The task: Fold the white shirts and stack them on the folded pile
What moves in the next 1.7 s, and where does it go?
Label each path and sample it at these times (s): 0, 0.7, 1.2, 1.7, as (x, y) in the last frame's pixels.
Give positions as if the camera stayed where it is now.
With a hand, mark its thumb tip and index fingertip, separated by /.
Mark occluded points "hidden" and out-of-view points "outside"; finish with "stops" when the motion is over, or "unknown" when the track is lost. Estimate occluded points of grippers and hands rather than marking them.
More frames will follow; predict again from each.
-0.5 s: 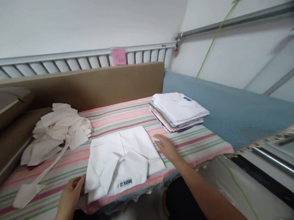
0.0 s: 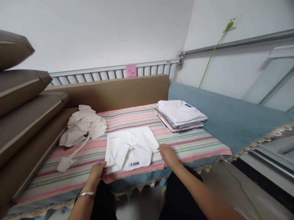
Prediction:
left hand: (106, 161)/(107, 166) (117, 155)/(115, 149) (116, 156)/(114, 150) (125, 166)/(127, 173)
right hand: (161, 150)/(157, 150) (149, 148)/(148, 141) (150, 149)/(150, 143) (150, 161)/(151, 165)

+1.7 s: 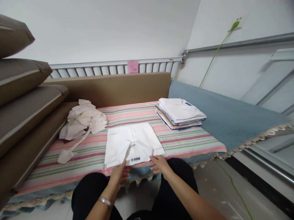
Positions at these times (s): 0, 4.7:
white collared shirt with black label: (133, 144) (140, 143)
left hand: (125, 159)/(127, 166) (122, 137)/(121, 139)
right hand: (150, 156)/(151, 159) (165, 144)/(164, 147)

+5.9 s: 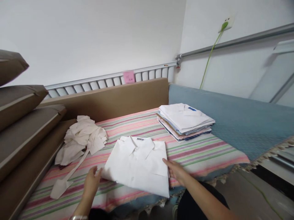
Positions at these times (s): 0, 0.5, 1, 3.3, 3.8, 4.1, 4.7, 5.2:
white collared shirt with black label: (138, 164) (137, 171) (132, 150) (141, 167) stops
left hand: (101, 169)/(98, 168) (112, 167)/(111, 169) unknown
right hand: (162, 159)/(160, 161) (163, 167)/(161, 163) (157, 130)/(154, 128) (156, 138)/(157, 139) (152, 145)/(152, 139) (154, 145)/(154, 138) (153, 150)/(151, 145) (151, 146)/(149, 141)

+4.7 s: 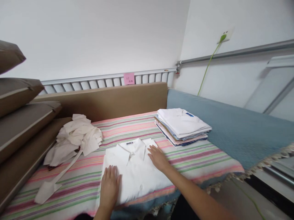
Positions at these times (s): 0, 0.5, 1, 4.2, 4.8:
white collared shirt with black label: (134, 170) (134, 170) (134, 170) (179, 129) (188, 124)
left hand: (118, 176)/(115, 168) (121, 178)/(118, 168) (121, 179)/(118, 168) (142, 108)/(140, 110) (172, 106)/(170, 107)
right hand: (150, 154)/(148, 149) (148, 150)/(146, 145) (147, 152)/(145, 148) (223, 130)/(208, 127) (198, 129)/(195, 130)

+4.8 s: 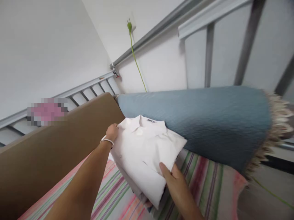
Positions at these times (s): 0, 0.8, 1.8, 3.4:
white collared shirt with black label: (145, 153) (143, 151) (138, 149) (136, 162)
left hand: (119, 126)/(117, 127) (117, 124)/(115, 124) (153, 138)/(152, 130) unknown
right hand: (159, 160)/(158, 156) (155, 166)/(154, 164) (164, 164)/(160, 156) unknown

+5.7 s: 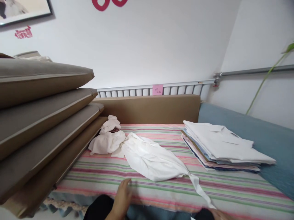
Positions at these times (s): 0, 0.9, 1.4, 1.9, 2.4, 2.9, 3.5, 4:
white blouse with long ties: hidden (144, 173) (135, 170) (133, 166) (132, 164) (133, 165) (134, 164) (134, 175)

